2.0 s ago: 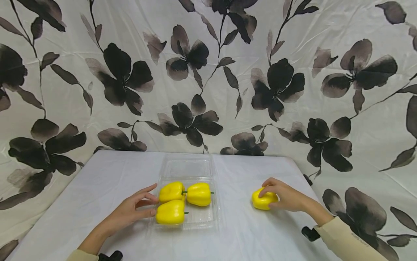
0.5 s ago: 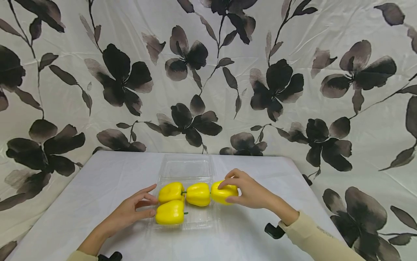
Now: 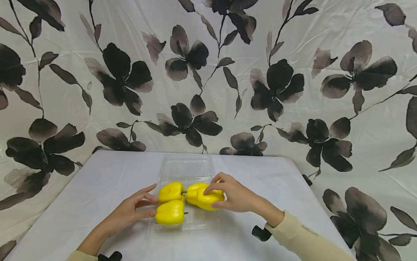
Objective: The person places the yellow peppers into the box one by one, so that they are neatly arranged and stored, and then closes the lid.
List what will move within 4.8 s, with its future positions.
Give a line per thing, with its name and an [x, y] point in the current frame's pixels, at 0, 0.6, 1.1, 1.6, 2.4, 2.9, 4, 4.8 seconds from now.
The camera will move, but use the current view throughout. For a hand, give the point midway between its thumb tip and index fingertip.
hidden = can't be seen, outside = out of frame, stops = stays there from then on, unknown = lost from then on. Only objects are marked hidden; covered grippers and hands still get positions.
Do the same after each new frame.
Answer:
yellow bell pepper: [210, 198] [203, 206] [201, 210] stops
right hand: [203, 199] [196, 207] [193, 211] [192, 213] [195, 214] [195, 214] [195, 214] [199, 190]

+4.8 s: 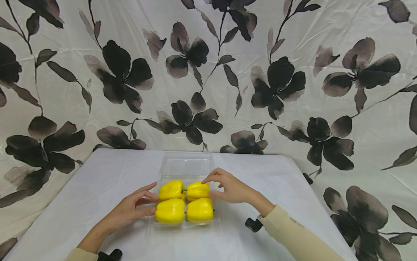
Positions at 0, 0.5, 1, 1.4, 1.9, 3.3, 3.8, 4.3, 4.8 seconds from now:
clear plastic box with hinged lid: [186, 193] [186, 193] [186, 193] [185, 193] [186, 191] [186, 184] [186, 184] [183, 188] [182, 190]
right hand: [200, 188] [206, 166] [208, 163] [206, 164] [206, 163] [208, 157] [210, 155] [210, 156] [211, 159]

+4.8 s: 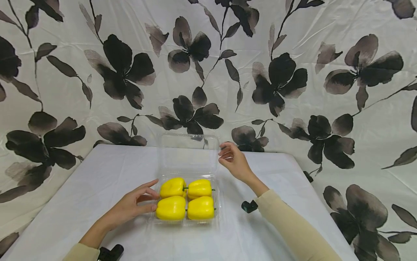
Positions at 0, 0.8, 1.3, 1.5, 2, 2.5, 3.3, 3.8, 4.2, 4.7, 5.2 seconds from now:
clear plastic box with hinged lid: [188, 183] [185, 181] [185, 185] [184, 188] [184, 190] [183, 192] stops
right hand: [214, 153] [212, 161] [213, 171] [212, 175] [212, 181] [213, 189] [214, 193] [211, 191] [209, 192] [210, 192] [210, 197]

